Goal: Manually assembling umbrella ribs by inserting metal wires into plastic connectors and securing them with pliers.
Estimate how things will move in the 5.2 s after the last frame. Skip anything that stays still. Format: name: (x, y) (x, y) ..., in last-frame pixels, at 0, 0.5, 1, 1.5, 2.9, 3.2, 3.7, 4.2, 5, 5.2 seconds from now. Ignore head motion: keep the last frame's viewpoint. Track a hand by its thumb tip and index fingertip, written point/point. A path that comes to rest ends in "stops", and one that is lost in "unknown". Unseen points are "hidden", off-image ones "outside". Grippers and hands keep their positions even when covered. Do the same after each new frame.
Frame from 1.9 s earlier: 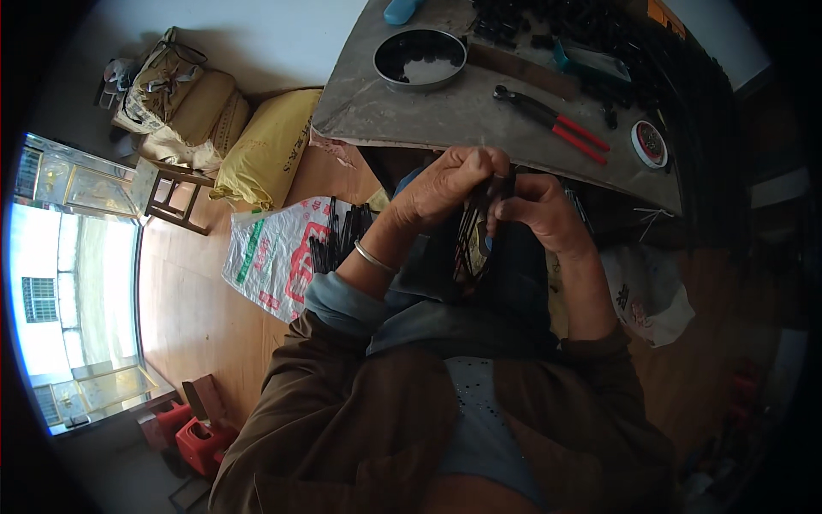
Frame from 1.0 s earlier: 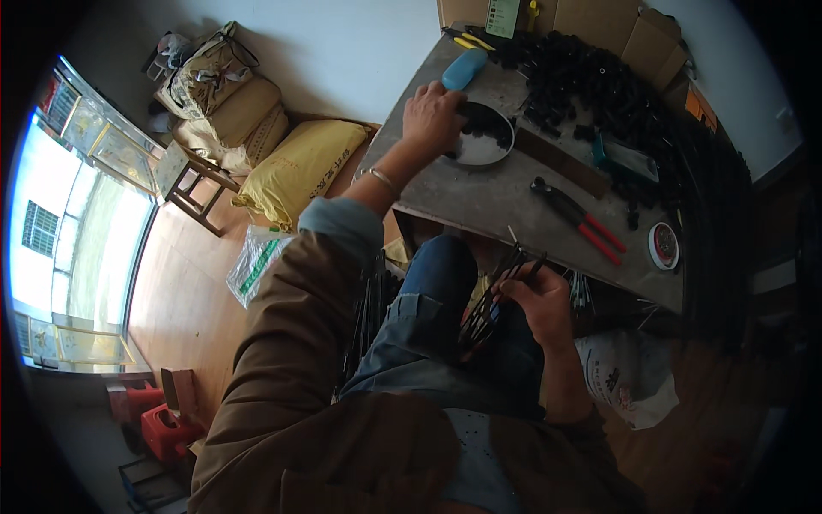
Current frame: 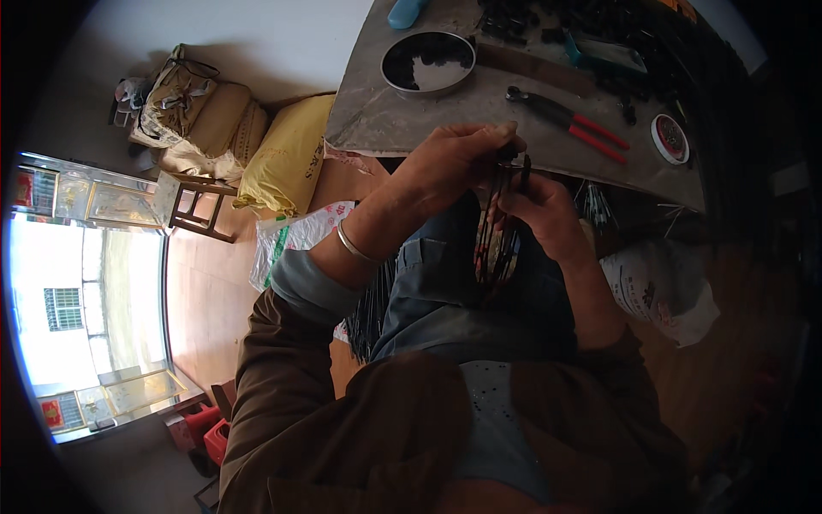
bundle of black umbrella ribs: (500, 221) (501, 223) (507, 223) (512, 224) (498, 241) (493, 238) (493, 243) (473, 240) (472, 234) (466, 230)
small black plastic connector: (507, 152) (511, 155) (517, 146) (515, 152) (496, 161) (490, 161) (489, 176) (460, 165) hidden hidden
left hand: (502, 126)/(517, 149) (510, 129)/(519, 148) (518, 165)/(526, 144) (514, 169)/(519, 144) (508, 173)/(499, 151) (501, 174)/(497, 156) (517, 199)/(513, 188) (429, 141)/(480, 175) (431, 147)/(476, 180) (427, 146)/(474, 171)
right hand: (501, 199)/(496, 197) (505, 194)/(500, 195) (511, 184)/(507, 188) (512, 183)/(508, 189) (493, 189)/(501, 198) (507, 188)/(506, 196) (501, 199)/(493, 211) (481, 178)/(490, 162) (517, 140)/(518, 145) (566, 125)/(580, 123)

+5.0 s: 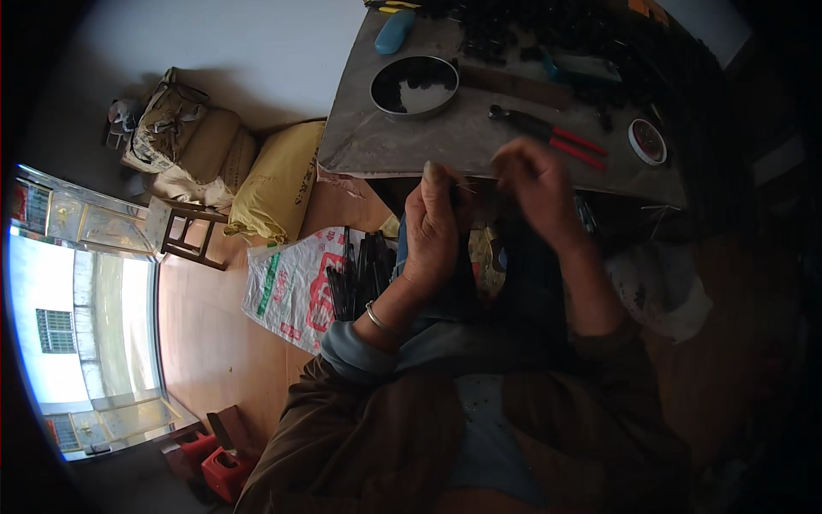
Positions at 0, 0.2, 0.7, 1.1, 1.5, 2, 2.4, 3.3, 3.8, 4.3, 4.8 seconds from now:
bundle of black umbrella ribs: (465, 244) (459, 241) (453, 258) (449, 260) hidden hidden hidden hidden hidden (443, 245) (462, 244)
red-handled pliers: (550, 132) (546, 129) (537, 177) (534, 177) (517, 248) (522, 246) (528, 254) (517, 258) (508, 266) (589, 183) (646, 125)
left hand: (424, 164)/(466, 194) (420, 163)/(464, 185) (420, 151)/(462, 180) (420, 154)/(458, 178) (436, 155)/(467, 186) (418, 158)/(462, 195) (424, 161)/(465, 199) (423, 159)/(471, 203) (431, 160)/(475, 205) (393, 167)/(446, 200) (403, 161)/(455, 196)
right hand: (503, 155)/(504, 160) (548, 139)/(561, 137) (534, 198)/(547, 167) (542, 189)/(542, 165) (530, 280)/(518, 262) (529, 273)/(519, 255) (548, 288)/(531, 271) (518, 266)/(502, 282) (504, 261)/(509, 307) (589, 197)/(591, 177) (643, 133)/(649, 129)

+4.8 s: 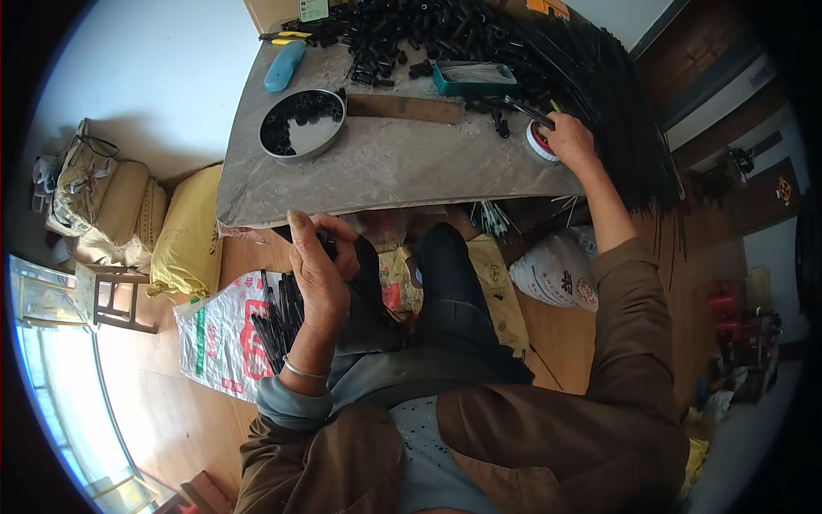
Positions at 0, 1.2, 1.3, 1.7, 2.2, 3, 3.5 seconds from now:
bundle of black umbrella ribs: (362, 285) (371, 280) (360, 285) (343, 283) (340, 285) (335, 286) (329, 280)
red-handled pliers: (545, 121) (459, 170) (419, 192) (364, 225) (362, 227) (361, 240) (357, 240)
small black plastic connector: (325, 242) (354, 233) (346, 236) hidden hidden hidden hidden
left hand: (289, 213)/(347, 238) (340, 233)/(371, 205) (331, 236)/(358, 205) (305, 244)/(332, 213) (301, 248)/(329, 216) (293, 245)/(330, 223) (278, 230)/(332, 222)
right hand: (542, 129)/(547, 124) (443, 153)/(441, 173) (393, 182)/(391, 205) (333, 222)/(331, 239) (331, 222)/(332, 240) (326, 235)/(327, 246) (331, 246)/(322, 241)

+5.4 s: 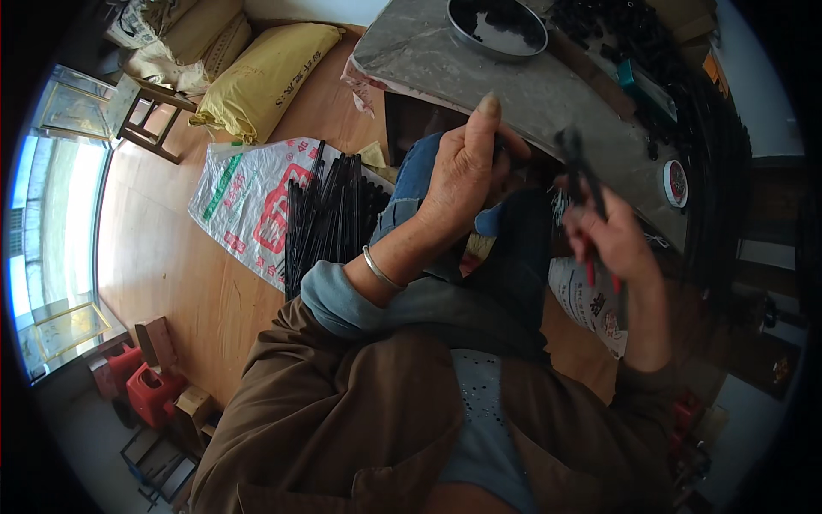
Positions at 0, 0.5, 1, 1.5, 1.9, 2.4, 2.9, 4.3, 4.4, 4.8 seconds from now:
red-handled pliers: (590, 212) (587, 236) (587, 233) (580, 237) (580, 241) (577, 245) (570, 255) (683, 179) (681, 179) (697, 177)
left hand: (486, 100)/(522, 162) (505, 105)/(535, 162) (525, 114)/(535, 167) (534, 121)/(537, 176) (537, 120)/(540, 178) (536, 118)/(539, 176) (534, 122)/(538, 183) (464, 91)/(500, 145) (464, 90)/(499, 143) (481, 97)/(517, 145)
right hand: (573, 218)/(557, 194) (580, 239)/(555, 218) (576, 241)/(556, 232) (560, 238)/(549, 245) (559, 240)/(546, 247) (560, 240)/(549, 256) (560, 235)/(549, 273) (675, 176)/(679, 176) (673, 175)/(678, 175) (689, 171)/(690, 176)

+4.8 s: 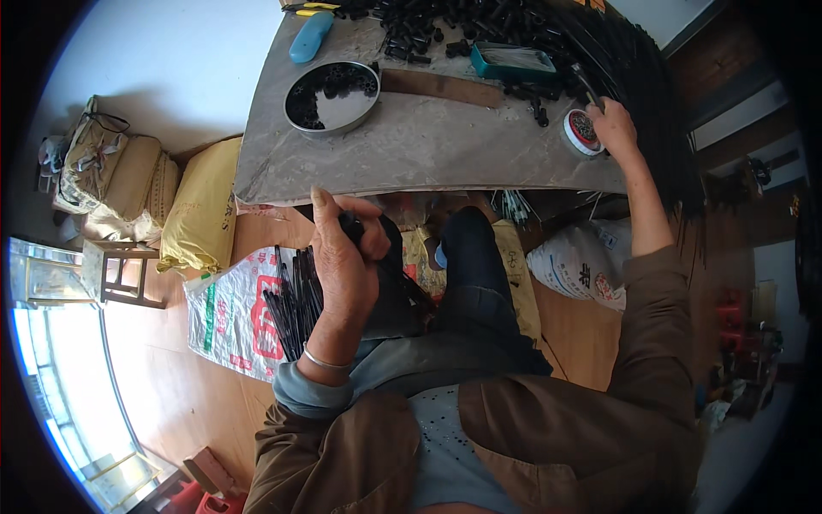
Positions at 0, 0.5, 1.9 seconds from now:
bundle of black umbrella ribs: (389, 270) (384, 271) (359, 273)
red-handled pliers: (600, 105) (456, 180) (377, 228)
small black plastic connector: (349, 226) (366, 218) hidden
left hand: (315, 195)/(370, 213) (355, 218)/(389, 193) (311, 232)/(348, 203)
right hand: (588, 106)/(594, 109) (438, 161)/(438, 190) (342, 217)/(346, 227)

